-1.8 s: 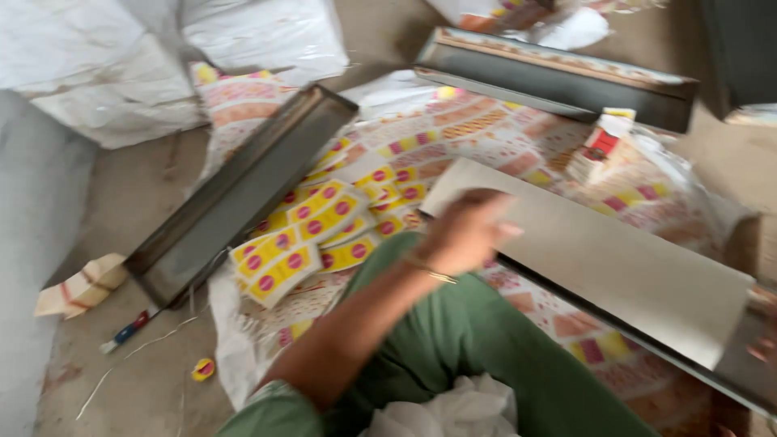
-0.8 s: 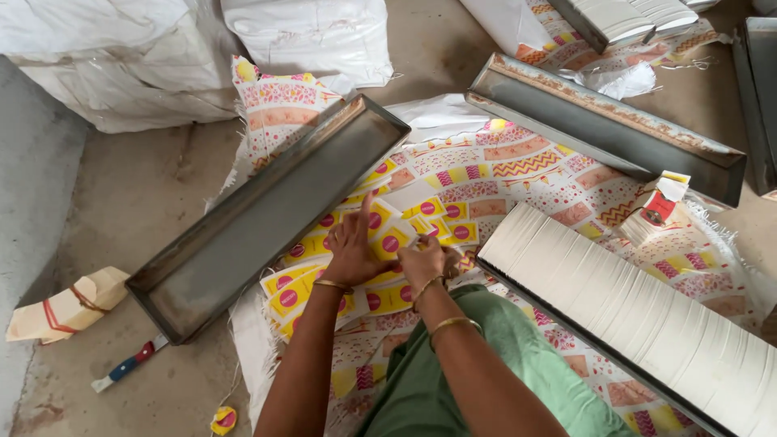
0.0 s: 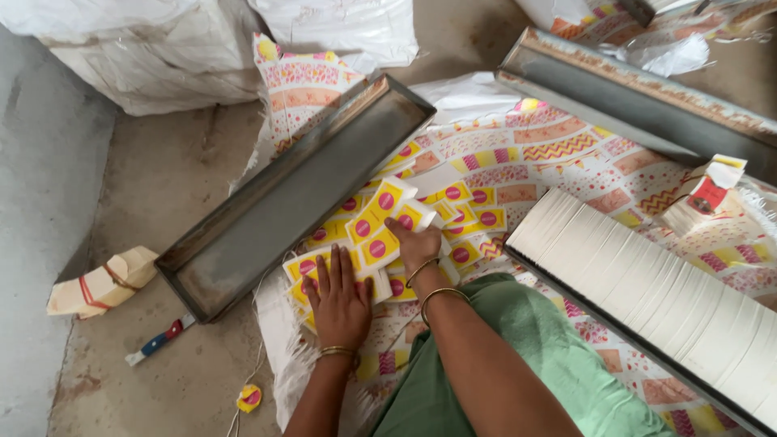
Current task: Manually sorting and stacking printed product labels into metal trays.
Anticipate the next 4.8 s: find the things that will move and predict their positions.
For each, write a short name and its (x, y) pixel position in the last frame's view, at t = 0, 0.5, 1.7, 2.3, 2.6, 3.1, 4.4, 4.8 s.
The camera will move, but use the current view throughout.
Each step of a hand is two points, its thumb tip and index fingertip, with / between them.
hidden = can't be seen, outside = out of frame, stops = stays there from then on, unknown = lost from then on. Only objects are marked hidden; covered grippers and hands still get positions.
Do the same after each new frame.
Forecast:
stack of yellow and pink labels: (388, 223) (420, 185) outside outside outside (570, 431) (506, 387) (566, 409)
left hand: (364, 279)/(341, 250) (366, 276)/(341, 247) (405, 316)/(386, 264) (605, 436)/(590, 421) (588, 422)/(587, 396) outside/(543, 372) (463, 384)/(460, 322) (513, 373)/(529, 364)
right hand: (386, 221)/(396, 214) (431, 189)/(437, 174) outside/(572, 416) outside/(602, 426) outside/(615, 410) (566, 434)/(577, 411) (534, 407)/(535, 381) (571, 433)/(587, 398)

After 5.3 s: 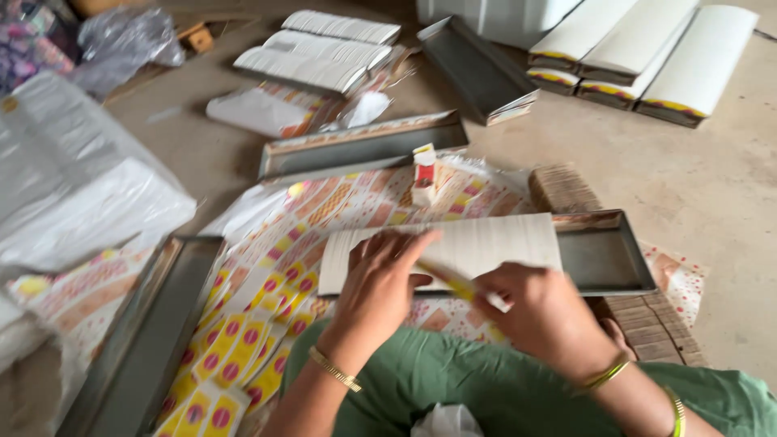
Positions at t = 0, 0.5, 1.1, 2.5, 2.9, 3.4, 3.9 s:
stack of yellow and pink labels: (459, 285) (560, 218) (546, 222) (532, 229) (533, 227) (532, 225) hidden
left hand: (413, 277)/(428, 243) (497, 269)/(496, 241) (565, 254)/(546, 206) (541, 268)/(536, 218) (538, 227)/(528, 193) (535, 222)/(525, 190) (490, 221)/(474, 195)
right hand: (480, 299)/(481, 283) (572, 218)/(575, 217) (559, 216)/(551, 213) (537, 226)/(531, 209) (534, 220)/(532, 200) (539, 228)/(535, 196) (536, 228)/(531, 200)

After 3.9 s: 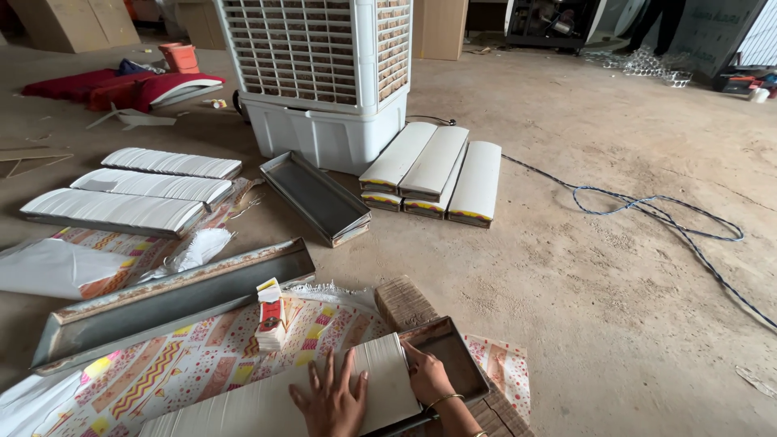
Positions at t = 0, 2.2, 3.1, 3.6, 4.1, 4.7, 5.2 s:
left hand: (364, 375)/(346, 347) outside outside outside outside outside outside
right hand: (412, 369)/(403, 339) (426, 370)/(411, 342) outside outside outside outside outside

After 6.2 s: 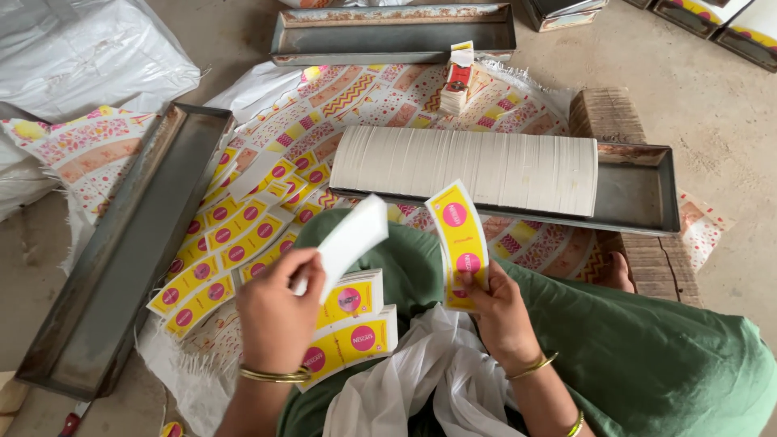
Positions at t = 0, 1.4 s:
thin bunch of yellow and pink labels: (460, 243) (436, 258)
left hand: (323, 265)/(317, 255) (449, 280)/(439, 274)
right hand: (464, 273)/(460, 268) (485, 310)/(426, 259)

